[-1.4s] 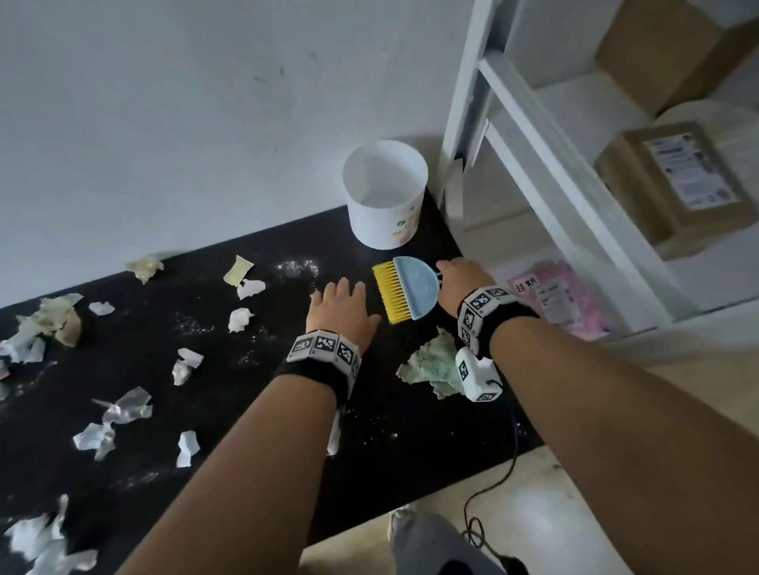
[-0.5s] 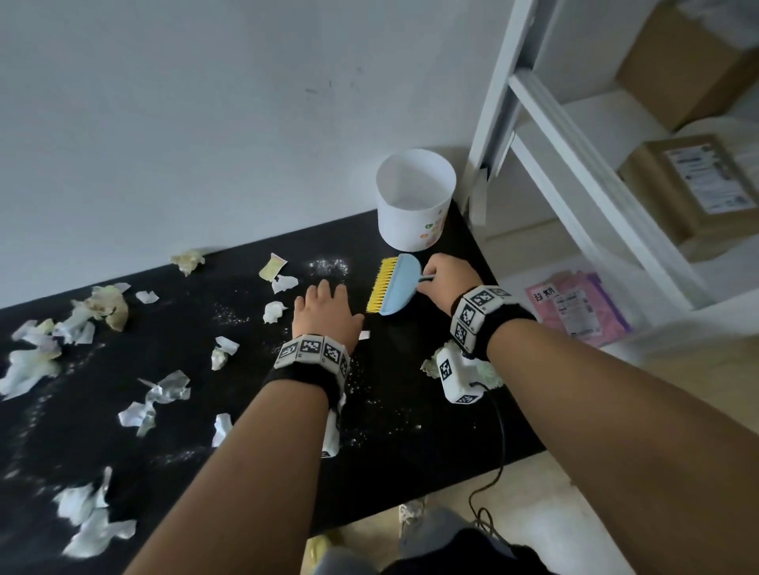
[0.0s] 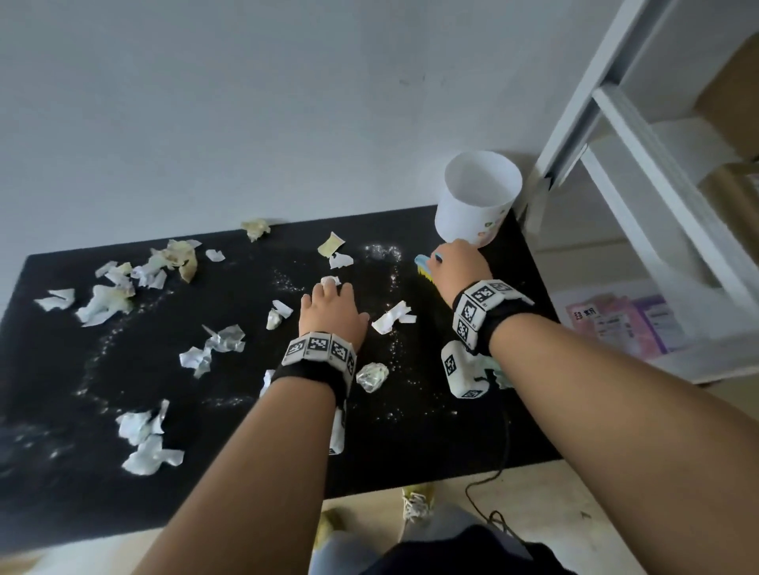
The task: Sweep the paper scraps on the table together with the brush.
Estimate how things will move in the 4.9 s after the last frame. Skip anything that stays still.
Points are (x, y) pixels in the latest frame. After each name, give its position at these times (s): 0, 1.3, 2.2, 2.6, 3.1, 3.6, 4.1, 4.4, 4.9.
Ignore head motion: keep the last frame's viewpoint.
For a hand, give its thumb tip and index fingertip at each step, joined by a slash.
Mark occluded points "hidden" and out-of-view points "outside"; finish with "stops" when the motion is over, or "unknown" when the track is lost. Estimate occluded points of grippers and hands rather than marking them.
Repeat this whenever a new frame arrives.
blue hand brush with yellow bristles: (425, 266) (344, 374) (387, 251) (360, 251) (339, 225) (297, 302) (302, 349) (340, 361) (218, 357)
pale green crumpled paper ball: (372, 377) (343, 383) (318, 386) stops
yellow square paper scrap: (331, 244) (331, 244) (331, 244) (331, 244) (331, 245) (297, 318) stops
white folded paper strip: (393, 317) (393, 317) (393, 317) (393, 317) (393, 317) (393, 317) (293, 377) (275, 382) (275, 382)
left hand: (365, 309)/(347, 286) (277, 394)/(270, 355) (299, 317)/(287, 290) (300, 308)/(286, 284) (281, 294)/(267, 273) (269, 326)/(257, 305) (250, 376)/(239, 350) (231, 398)/(227, 366) (147, 428)/(135, 393)
right hand: (433, 253)/(442, 262) (359, 361)/(358, 388) (396, 249)/(403, 258) (363, 249)/(375, 264) (342, 225)/(349, 238) (314, 292)/(315, 307) (314, 337)/(318, 353) (342, 365)/(351, 368) (217, 344)/(226, 332)

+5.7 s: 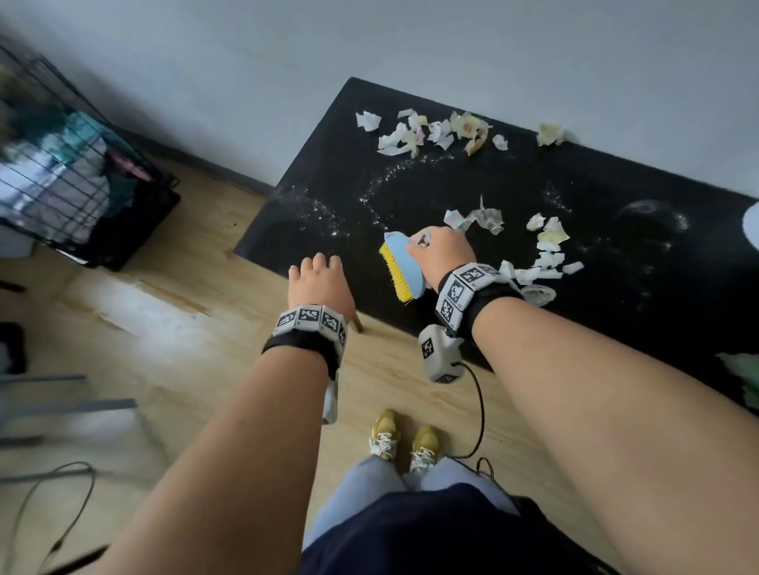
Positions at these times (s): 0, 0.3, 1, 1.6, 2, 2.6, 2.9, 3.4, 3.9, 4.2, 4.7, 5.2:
blue hand brush with yellow bristles: (402, 266) (436, 239) (313, 224) (301, 189) (373, 165) (360, 89) (367, 97) (409, 148) (390, 126) (383, 132) (413, 126) (393, 96)
left hand: (339, 284)/(333, 258) (348, 277)/(342, 254) (259, 223)/(260, 201) (262, 192)/(267, 171) (294, 171)/(295, 154) (315, 129)/(316, 114) (318, 128)/(318, 118) (344, 130)/(351, 117) (346, 129)/(354, 120) (332, 127)/(338, 117) (339, 122)/(346, 111) (351, 111)/(358, 102)
right hand: (421, 241)/(418, 246) (455, 211)/(453, 222) (331, 200)/(333, 210) (318, 168)/(323, 181) (392, 143)/(388, 156) (376, 67)/(372, 81) (388, 73)/(387, 94) (435, 131)/(438, 146) (409, 109)/(405, 125) (407, 113)/(409, 126) (427, 109)/(429, 123) (411, 76)/(410, 95)

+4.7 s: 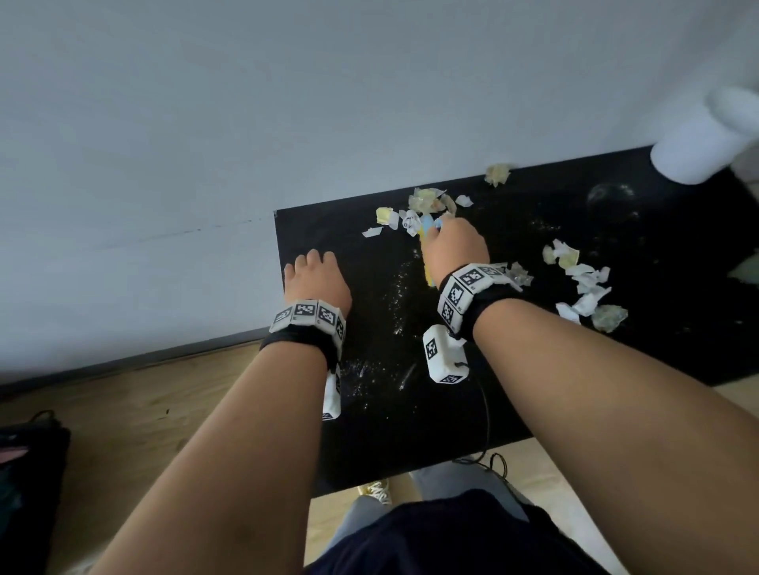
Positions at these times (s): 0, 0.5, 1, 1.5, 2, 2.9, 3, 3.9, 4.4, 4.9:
blue hand brush with yellow bristles: (428, 243) (371, 220) (436, 234) (488, 216) (549, 162) (493, 151) (472, 158) (507, 238) (569, 235) (607, 232)
tan crumpled paper scrap: (497, 174) (497, 174) (497, 174) (497, 174) (508, 170) (500, 189) (500, 189) (519, 249) (536, 270) (536, 270)
beige and brown crumpled paper: (432, 203) (432, 203) (432, 203) (432, 203) (432, 203) (432, 203) (432, 203) (488, 258) hidden hidden
left hand: (335, 276)/(329, 259) (334, 257)/(329, 242) (358, 259)/(350, 237) (407, 248)/(403, 227) (460, 212)/(450, 190) (455, 224)/(439, 211) (448, 226)/(432, 212) (467, 263)/(451, 247) (510, 293)/(497, 272) (545, 290)/(525, 273)
right hand: (440, 224)/(440, 232) (385, 195)/(384, 210) (455, 214)/(456, 213) (517, 194)/(506, 198) (571, 152)/(558, 155) (508, 143)/(524, 155) (486, 148)/(495, 163) (522, 220)/(532, 229) (592, 228)/(589, 243) (621, 233)/(629, 250)

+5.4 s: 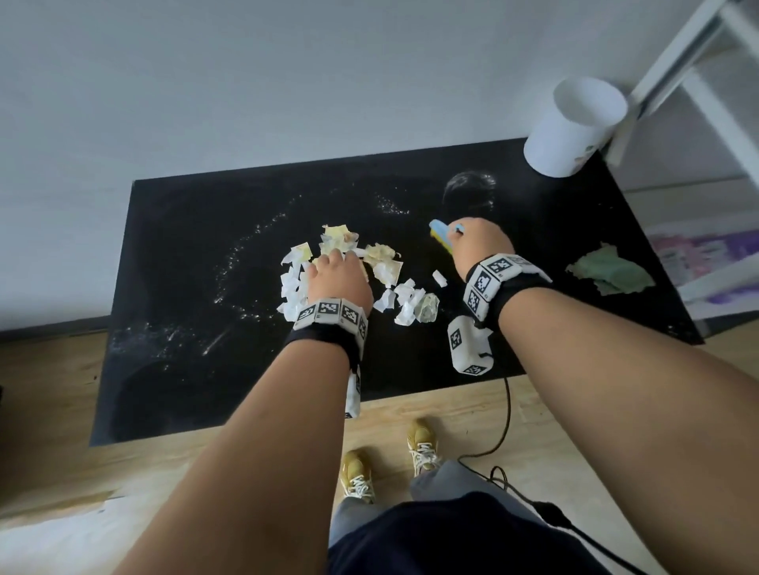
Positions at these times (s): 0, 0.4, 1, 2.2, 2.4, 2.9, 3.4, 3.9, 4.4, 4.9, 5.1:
blue hand brush with yellow bristles: (441, 234) (411, 288) (390, 295) (331, 208) (321, 227) (319, 225) (278, 256) (313, 276) (359, 263) (401, 265) (406, 280)
pale green crumpled paper ball: (426, 308) (404, 319) (379, 325) (379, 343) stops
white folded paper strip: (398, 299) (385, 310) (357, 320) (362, 313) (362, 313) hidden hidden hidden hidden hidden hidden
left hand: (355, 277)/(348, 255) (333, 300)/(329, 279) (303, 302)/(301, 281) (285, 273)/(278, 259) (280, 283)/(272, 270) (265, 297)/(258, 285) (245, 315)/(233, 296) (265, 330)/(255, 309) (299, 327)/(292, 308) (314, 326)/(309, 304) (323, 320)/(321, 295)
right hand: (458, 229)/(456, 247) (424, 263)/(425, 285) (407, 268)/(407, 280) (354, 199)/(358, 213) (341, 222)/(348, 234) (331, 204)/(340, 221) (299, 247)/(294, 258) (338, 253)/(329, 266) (381, 257)/(384, 268) (421, 265)/(424, 276) (426, 269)/(430, 286)

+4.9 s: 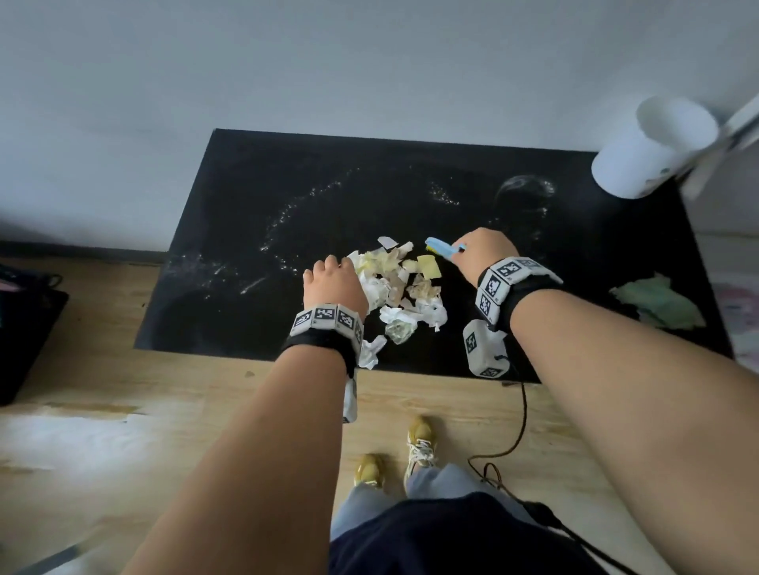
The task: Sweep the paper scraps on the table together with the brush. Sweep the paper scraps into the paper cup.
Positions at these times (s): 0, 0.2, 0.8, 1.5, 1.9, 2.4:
blue hand brush with yellow bristles: (440, 248) (442, 261) (605, 258) outside (742, 182) (742, 178)
large white paper cup: (652, 147) (652, 147) (652, 147) (652, 147) (652, 147) (641, 164)
left hand: (346, 286)/(346, 266) (356, 282)/(359, 260) (492, 245)/(496, 222) (674, 166)/(646, 163) (668, 122)/(637, 140) (633, 146)/(626, 160)
right hand: (460, 251)/(460, 263) (464, 254)/(464, 271) (631, 244)/(619, 261) outside outside/(757, 185) (754, 167)/outside

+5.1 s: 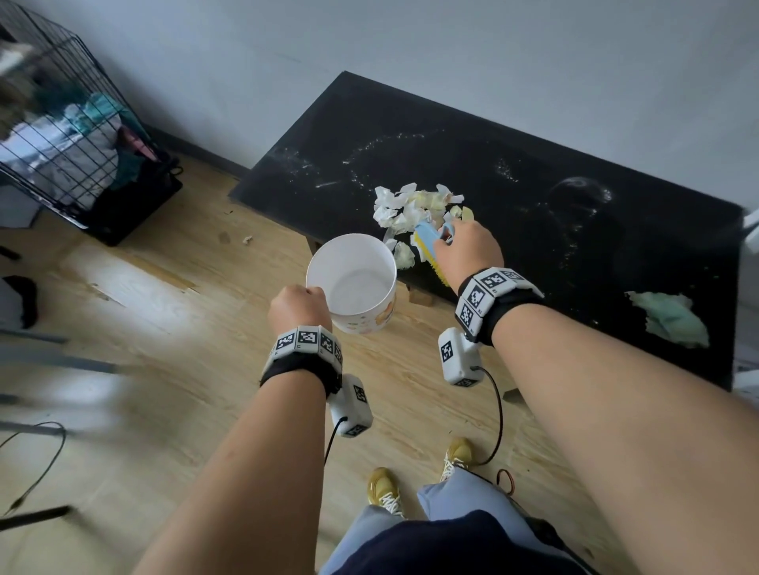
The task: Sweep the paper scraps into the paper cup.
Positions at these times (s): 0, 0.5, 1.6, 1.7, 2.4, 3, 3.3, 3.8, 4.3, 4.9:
blue hand brush with yellow bristles: (429, 245) (413, 230) (393, 232) (392, 237) (407, 254) (486, 235) (464, 243) (460, 250) (441, 245) (435, 228)
large white paper cup: (352, 282) (342, 302) (376, 287) (377, 288) (388, 299) (412, 303) (411, 304) (410, 304) (396, 302) (387, 298)
left hand: (305, 292)/(310, 312) (301, 309)/(306, 326) (345, 291)/(346, 304) (345, 292)/(349, 305) (354, 302)/(359, 315) (380, 306)/(383, 319) (380, 305)/(381, 318) (373, 303)/(380, 314) (359, 303)/(366, 314) (349, 302)/(356, 312)
right hand: (447, 235)/(447, 245) (427, 219)/(429, 228) (405, 224)/(416, 234) (404, 226)/(416, 239) (416, 238)/(424, 250) (499, 225)/(500, 227) (474, 236)/(475, 236) (468, 223)/(473, 241) (450, 237)/(449, 241) (446, 222)/(446, 230)

